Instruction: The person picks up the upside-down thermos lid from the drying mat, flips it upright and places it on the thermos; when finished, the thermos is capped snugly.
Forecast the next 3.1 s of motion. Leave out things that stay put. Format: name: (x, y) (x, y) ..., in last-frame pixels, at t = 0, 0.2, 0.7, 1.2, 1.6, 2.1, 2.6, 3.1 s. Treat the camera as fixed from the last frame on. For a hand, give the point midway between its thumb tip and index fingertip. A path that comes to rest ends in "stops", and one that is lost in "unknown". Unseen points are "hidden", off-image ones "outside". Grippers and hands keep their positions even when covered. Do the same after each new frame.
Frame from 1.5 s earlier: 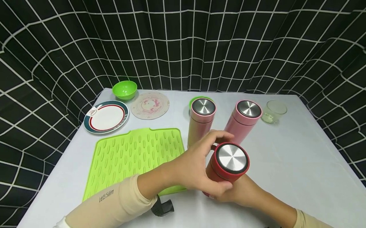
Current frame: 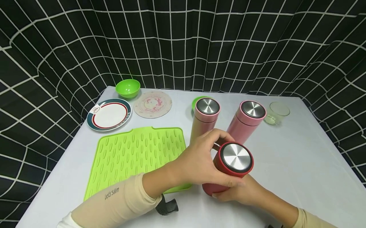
red thermos lid with steel top: (235, 160) (235, 161) (236, 161) (235, 160) (235, 160) (236, 161) (269, 160) hidden
red thermos body: (218, 179) (218, 179) (220, 177) (220, 177) (219, 179) (219, 179) (247, 175) hidden
left hand: (241, 164) (242, 163) (243, 165) (244, 164) (243, 162) (242, 162) (213, 170) unknown
right hand: (216, 185) (216, 186) (217, 189) (217, 188) (216, 186) (217, 186) (239, 181) unknown

